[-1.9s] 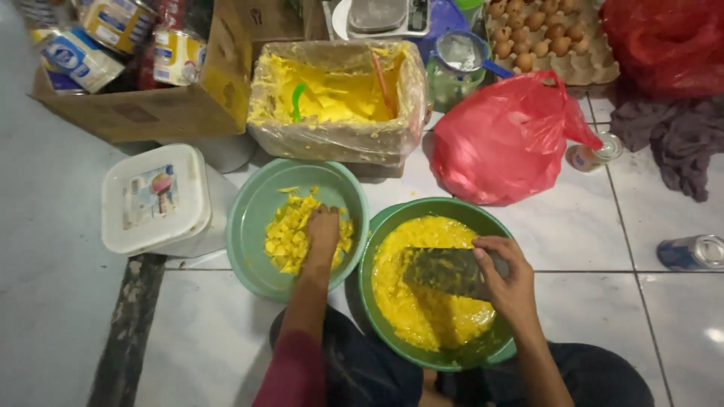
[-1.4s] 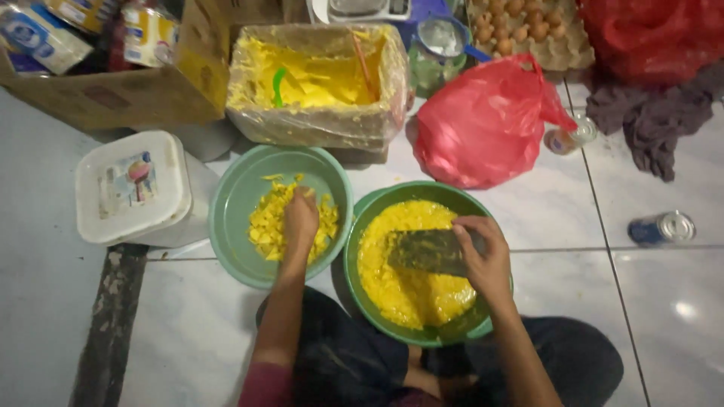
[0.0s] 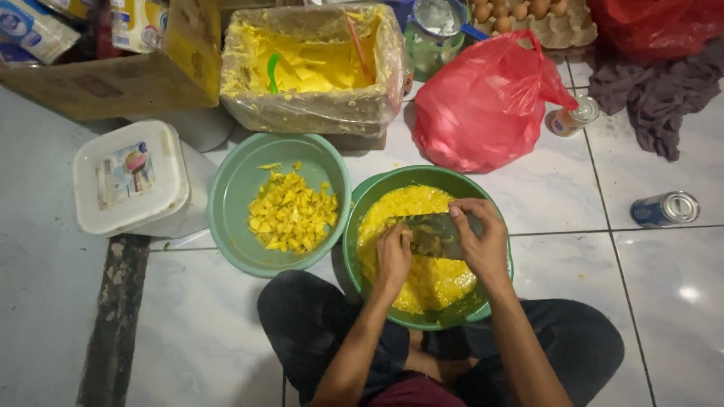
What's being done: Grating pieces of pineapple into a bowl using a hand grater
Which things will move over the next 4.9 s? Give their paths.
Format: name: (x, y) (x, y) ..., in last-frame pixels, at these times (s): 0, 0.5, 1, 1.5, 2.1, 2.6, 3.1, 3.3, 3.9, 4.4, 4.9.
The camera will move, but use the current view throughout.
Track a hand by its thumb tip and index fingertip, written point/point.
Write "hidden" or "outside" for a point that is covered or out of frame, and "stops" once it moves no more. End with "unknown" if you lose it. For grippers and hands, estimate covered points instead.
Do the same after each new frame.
yellow pineapple chunk: (404, 234) (403, 239) (403, 239) (415, 235) (429, 238) (432, 241) (417, 240) (410, 238) (424, 238) (421, 237) (411, 236)
left hand: (403, 230)/(411, 232) (403, 236)/(410, 238) (404, 235)/(410, 238) (417, 233)/(420, 239) (428, 240)/(433, 237) (435, 239)/(439, 241) (422, 237)/(424, 239) (412, 236)/(415, 239) (428, 233)/(430, 236) (426, 236)/(427, 237) (414, 236)/(415, 238)
right hand: (454, 208)/(450, 207) (455, 209)/(451, 206) (453, 212)/(450, 209) (453, 212)/(449, 208) (457, 214)/(454, 209) (485, 210)/(461, 209) (473, 206)/(450, 205) stops

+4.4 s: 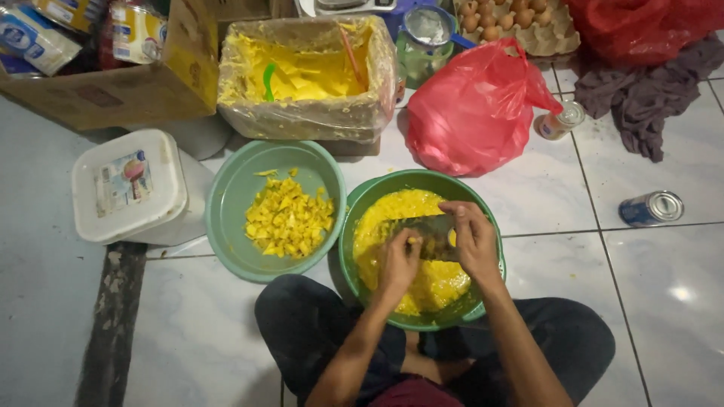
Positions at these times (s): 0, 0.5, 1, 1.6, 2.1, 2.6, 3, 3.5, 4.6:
yellow pineapple chunk: (413, 240) (404, 240) (409, 247) (409, 244) (398, 240) (408, 239) (395, 241) (354, 219) (388, 225)
left hand: (418, 240)/(419, 241) (407, 241)/(408, 243) (403, 247)/(405, 244) (413, 244)/(417, 246) (400, 237)/(405, 240) (332, 235)/(335, 237) (404, 245)/(398, 238) (353, 223)/(352, 214) (387, 227)/(380, 221)

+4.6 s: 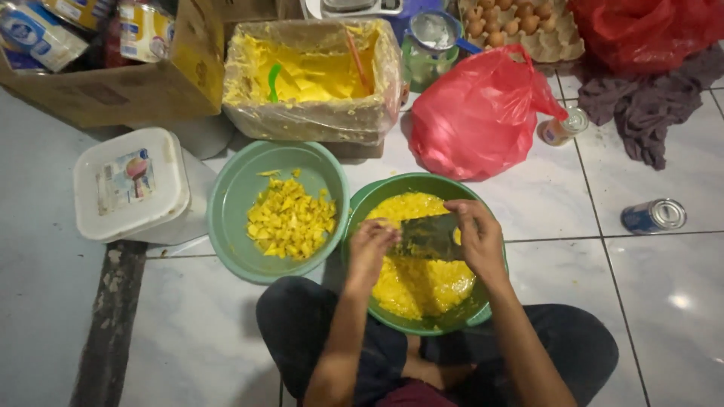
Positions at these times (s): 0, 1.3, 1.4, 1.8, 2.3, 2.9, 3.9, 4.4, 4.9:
yellow pineapple chunk: hidden hidden hidden hidden hidden (356, 215) (413, 244) (408, 260) (409, 267)
left hand: (390, 228)/(383, 221) (291, 217)/(287, 213) (301, 224)/(293, 216) (323, 240)/(322, 228) (315, 238)/(313, 237) (354, 219)/(349, 209) (410, 247)/(410, 236) (408, 255)/(403, 252) (407, 289)/(406, 286)

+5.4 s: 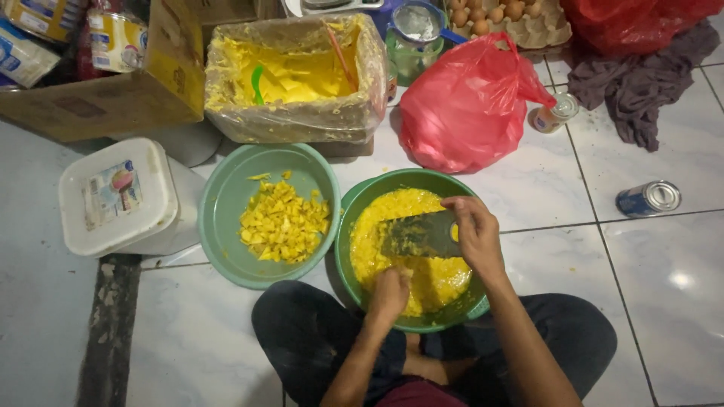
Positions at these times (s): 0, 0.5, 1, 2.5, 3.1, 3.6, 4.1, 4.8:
yellow pineapple chunk: (405, 272) (409, 232) hidden hidden hidden hidden (407, 232) hidden
left hand: (405, 279)/(405, 279) (418, 227)/(418, 224) (431, 233)/(435, 235) (418, 229)/(425, 237) (422, 233)/(426, 234) (423, 232)/(426, 235) (405, 228)/(408, 233) (316, 225)/(313, 227)

